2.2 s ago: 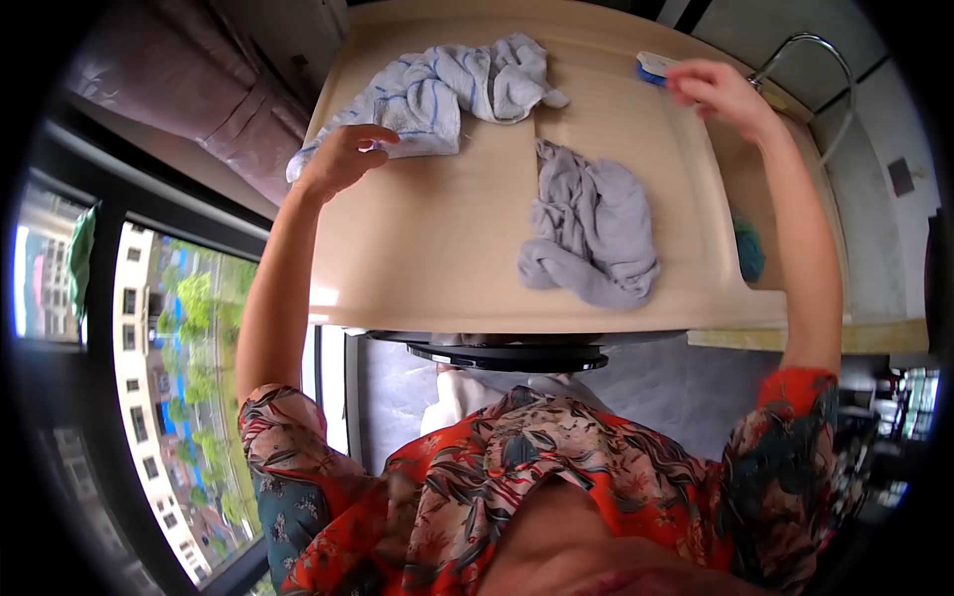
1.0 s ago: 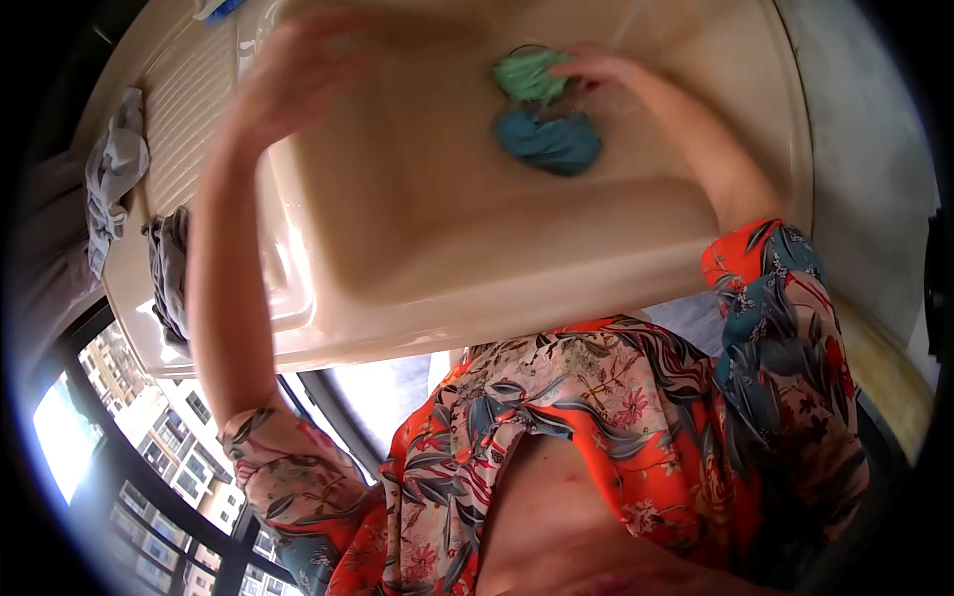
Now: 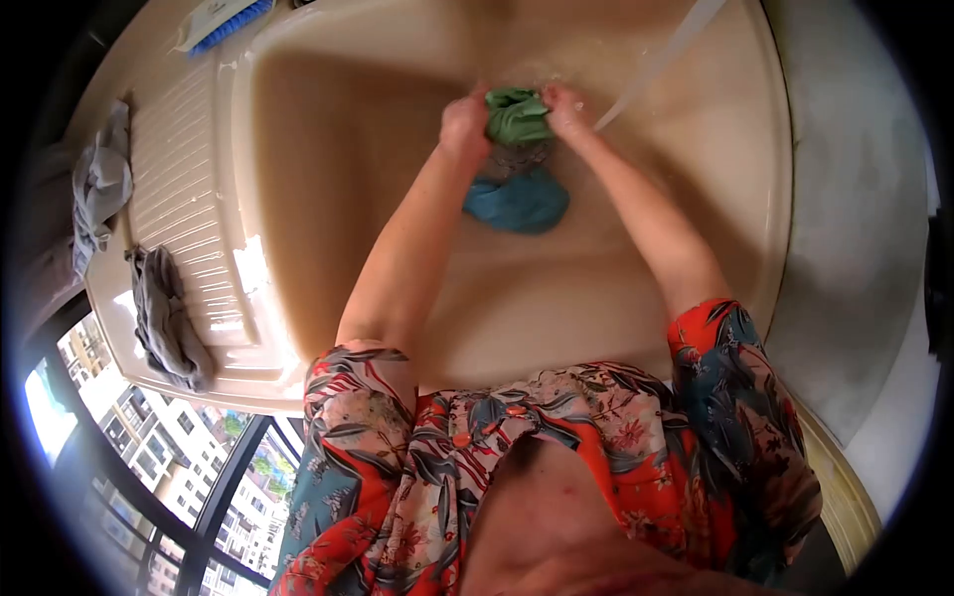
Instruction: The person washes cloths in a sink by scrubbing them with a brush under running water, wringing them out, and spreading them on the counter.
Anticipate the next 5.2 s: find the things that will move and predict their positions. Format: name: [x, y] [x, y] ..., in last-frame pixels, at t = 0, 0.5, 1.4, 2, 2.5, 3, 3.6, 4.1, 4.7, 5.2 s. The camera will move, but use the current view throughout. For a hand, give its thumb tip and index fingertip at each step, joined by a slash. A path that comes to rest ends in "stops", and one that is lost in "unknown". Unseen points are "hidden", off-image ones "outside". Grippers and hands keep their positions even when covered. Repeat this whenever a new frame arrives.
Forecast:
green cloth: [516, 115] [497, 100] [464, 96] [382, 113] [434, 114] [467, 98] [417, 125] [464, 121] [416, 107] [416, 107]
teal cloth: [517, 201] [517, 201] [517, 201] [517, 201] [517, 201] [517, 201] [517, 201] [517, 201] [435, 202] [436, 200]
white scrub brush with blue bristles: [224, 22] [224, 22] [224, 22] [224, 22] [224, 22] [224, 22] [224, 22] [224, 22] [233, 19] [226, 87]
left hand: [483, 92]/[497, 93] [409, 105]/[440, 97] [405, 87]/[419, 87] [402, 109]/[425, 109] [400, 107]/[421, 108] [395, 134]/[398, 123] [409, 114]/[425, 119] [397, 115]/[414, 113] [235, 24]/[231, 29] [188, 110]/[205, 59]
right hand: [539, 94]/[542, 93] [529, 58]/[535, 56] [480, 75]/[492, 72] [354, 158]/[361, 148] [453, 99]/[462, 91] [550, 72]/[545, 76] [413, 114]/[427, 107] [533, 93]/[544, 75] [474, 189]/[475, 182] [462, 131]/[461, 115]

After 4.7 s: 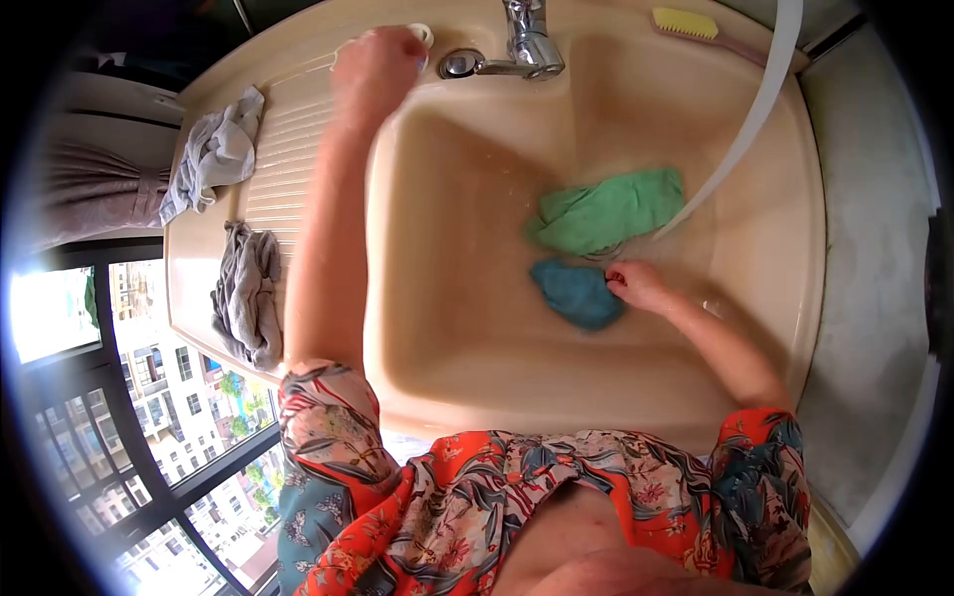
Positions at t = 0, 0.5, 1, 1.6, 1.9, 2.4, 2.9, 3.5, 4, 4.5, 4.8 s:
green cloth: [607, 210] [607, 210] [597, 231] [617, 221] [608, 230] [601, 233] [657, 223] [621, 233] [610, 200] [580, 219] hidden
teal cloth: [577, 294] [584, 298] [584, 298] [584, 298] [584, 298] [584, 298] [584, 298] [585, 294] [620, 243] [561, 229] [622, 235]
white scrub brush with blue bristles: [417, 40] [398, 113] [639, 227] [652, 201] [639, 203] [615, 206] [585, 211] [679, 312] stops
left hand: [428, 51]/[418, 53] [355, 126]/[384, 75] [563, 223]/[557, 191] [571, 215]/[584, 218] [572, 215]/[584, 217] [564, 204]/[576, 207] [573, 221]/[586, 223] [604, 282]/[598, 275] [585, 220]/[580, 208] [579, 214]/[595, 220] [591, 208]/[604, 215]
right hand: [609, 286]/[610, 278] [625, 240]/[625, 222] [629, 234]/[649, 191] [645, 202]/[660, 175] [617, 220]/[626, 193] [629, 221]/[641, 195] [583, 229]/[598, 194] [666, 314]/[673, 267] [649, 241]/[662, 234] [538, 254]/[553, 242] [651, 204]/[656, 200]

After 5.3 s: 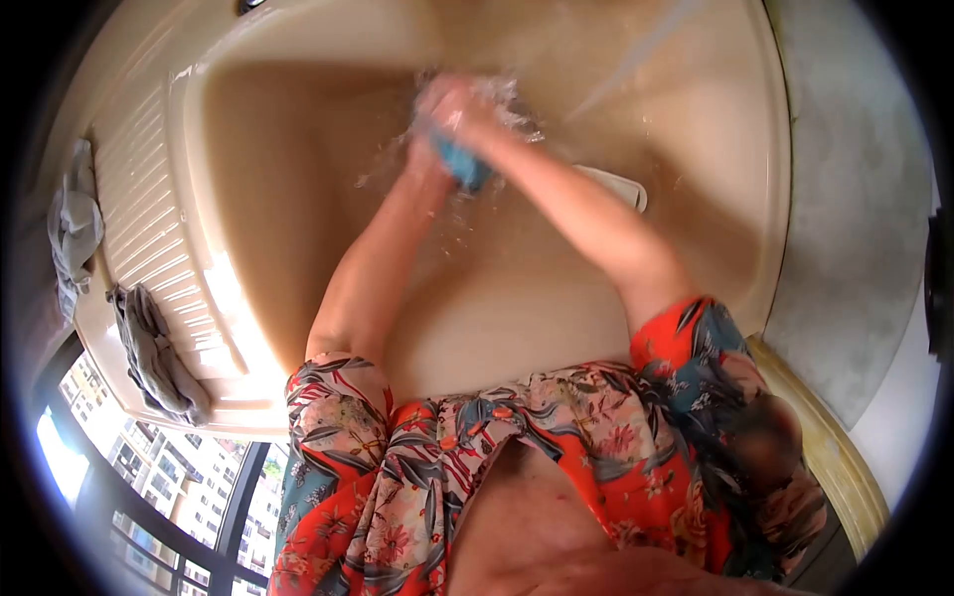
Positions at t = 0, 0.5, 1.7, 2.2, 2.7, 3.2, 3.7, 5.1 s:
green cloth: hidden hidden hidden hidden hidden [455, 110] hidden [470, 71]
teal cloth: [461, 156] [504, 101] [470, 124] [506, 89] [488, 113] [420, 120] [477, 127] [464, 98]
left hand: [439, 104]/[455, 97] [442, 81]/[465, 87] [450, 97]/[471, 90] [423, 85]/[452, 89] [473, 91]/[487, 95] [419, 96]/[444, 97] [449, 105]/[463, 106] [444, 75]/[451, 81]
right hand: [421, 113]/[422, 109] [530, 56]/[544, 38] [453, 76]/[460, 80] [572, 42]/[578, 42] [478, 86]/[486, 79] [390, 172]/[396, 157] [464, 87]/[476, 93] [494, 68]/[512, 62]

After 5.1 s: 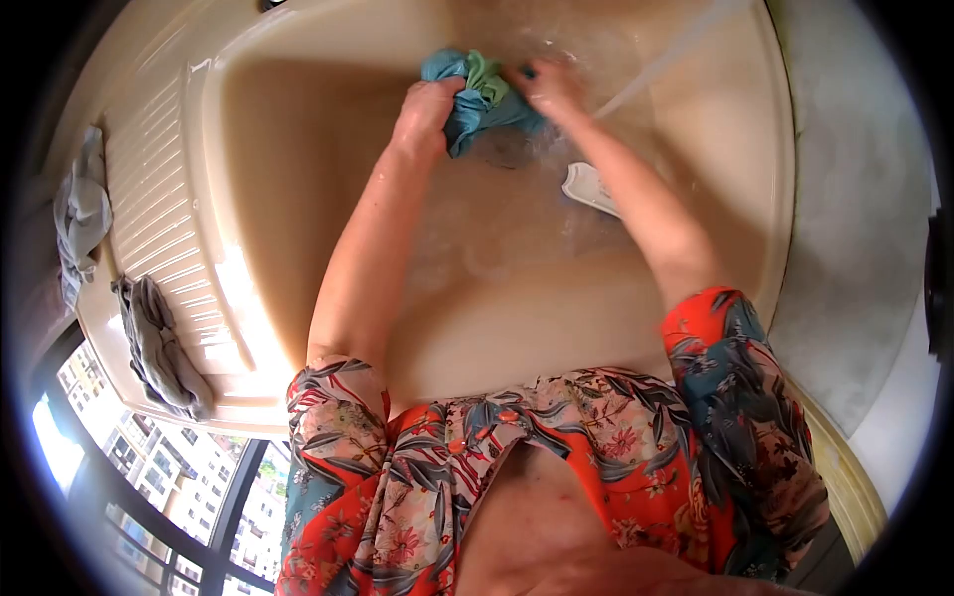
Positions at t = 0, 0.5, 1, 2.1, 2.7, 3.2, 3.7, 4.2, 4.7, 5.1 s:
green cloth: [484, 77] [443, 98] [494, 115] [517, 90] [545, 64] stops
teal cloth: [477, 104] [457, 145] [449, 141] [449, 141] [491, 115] [489, 135] [456, 142] [420, 125] [462, 123] [444, 142]
teal cloth: hidden hidden hidden [412, 168] [403, 112] [400, 135] hidden hidden hidden hidden
left hand: [459, 81]/[466, 88] [449, 102]/[457, 107] [336, 14]/[330, 47] [415, 131]/[420, 119] [405, 122]/[403, 90] [410, 194]/[419, 183] [412, 87]/[467, 82] [401, 106]/[414, 112] [381, 125]/[388, 126] [393, 115]/[418, 127]
right hand: [507, 75]/[525, 71] [456, 100]/[470, 105] [520, 103]/[527, 105] [553, 94]/[556, 62] [491, 146]/[478, 111] [497, 201]/[494, 191] [448, 109]/[432, 80] [394, 129]/[403, 129] [517, 86]/[527, 84] [451, 130]/[457, 117]

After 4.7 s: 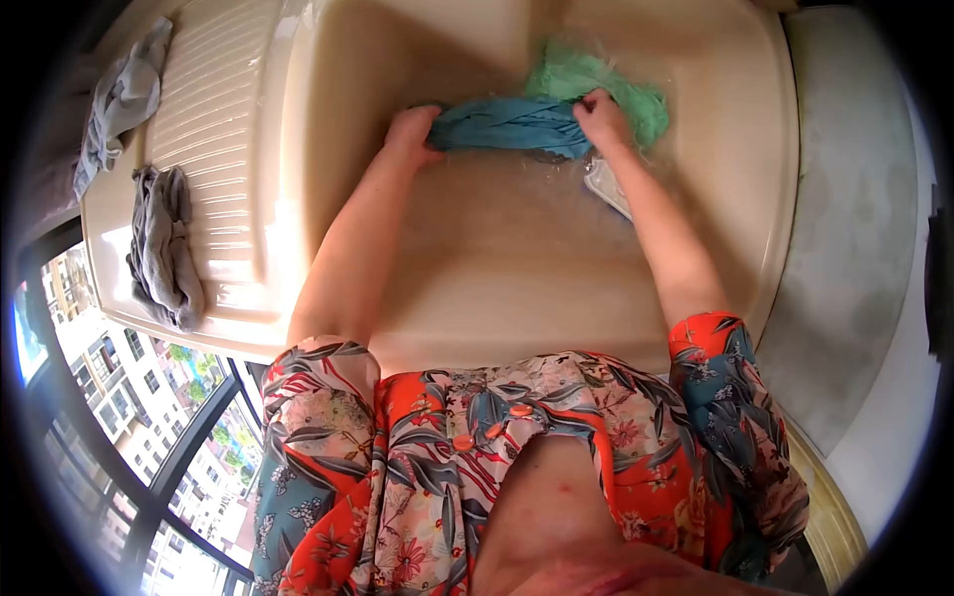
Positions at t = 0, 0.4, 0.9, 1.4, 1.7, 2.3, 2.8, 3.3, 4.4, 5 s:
teal cloth: [510, 127] [490, 139] [508, 120] [487, 124] [484, 115] [491, 114] [490, 135] [528, 111] [521, 117] [581, 94]
left hand: [437, 107]/[441, 111] [453, 99]/[470, 118] [447, 96]/[461, 105] [445, 104]/[453, 108] [435, 109]/[431, 105] [452, 99]/[460, 93] [468, 91]/[512, 109] [529, 91]/[546, 98] [534, 150]/[508, 128] [548, 51]/[624, 84]
right hand: [571, 104]/[579, 105] [504, 126]/[511, 117] [566, 85]/[576, 95] [525, 108]/[535, 113] [503, 142]/[504, 94] [528, 108]/[533, 93] [492, 157]/[472, 139] [555, 68]/[517, 58] [499, 104]/[510, 100] [720, 44]/[645, 42]

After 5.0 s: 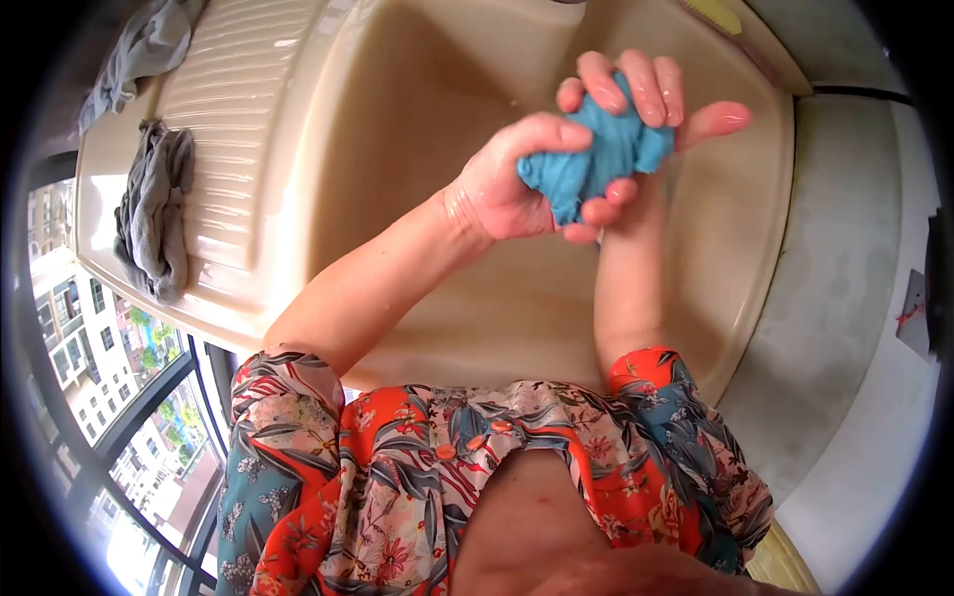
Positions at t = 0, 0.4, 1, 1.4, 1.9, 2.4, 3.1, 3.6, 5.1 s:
teal cloth: [596, 149] [539, 127] [584, 171] [579, 249] [518, 160] [499, 148] [396, 152] [293, 149] outside
left hand: [583, 110]/[639, 150] [558, 166]/[545, 160] [604, 177]/[594, 193] [608, 286]/[601, 282] [534, 186]/[522, 187] [397, 156]/[383, 95] [244, 166]/[226, 128] [161, 138]/[173, 108] unknown
right hand: [734, 129]/[667, 116] [564, 34]/[554, 88] [632, 94]/[590, 106] [717, 136]/[681, 181] [516, 86]/[518, 113] [531, 112]/[519, 115] [429, 146]/[439, 137] [489, 75]/[468, 72] outside

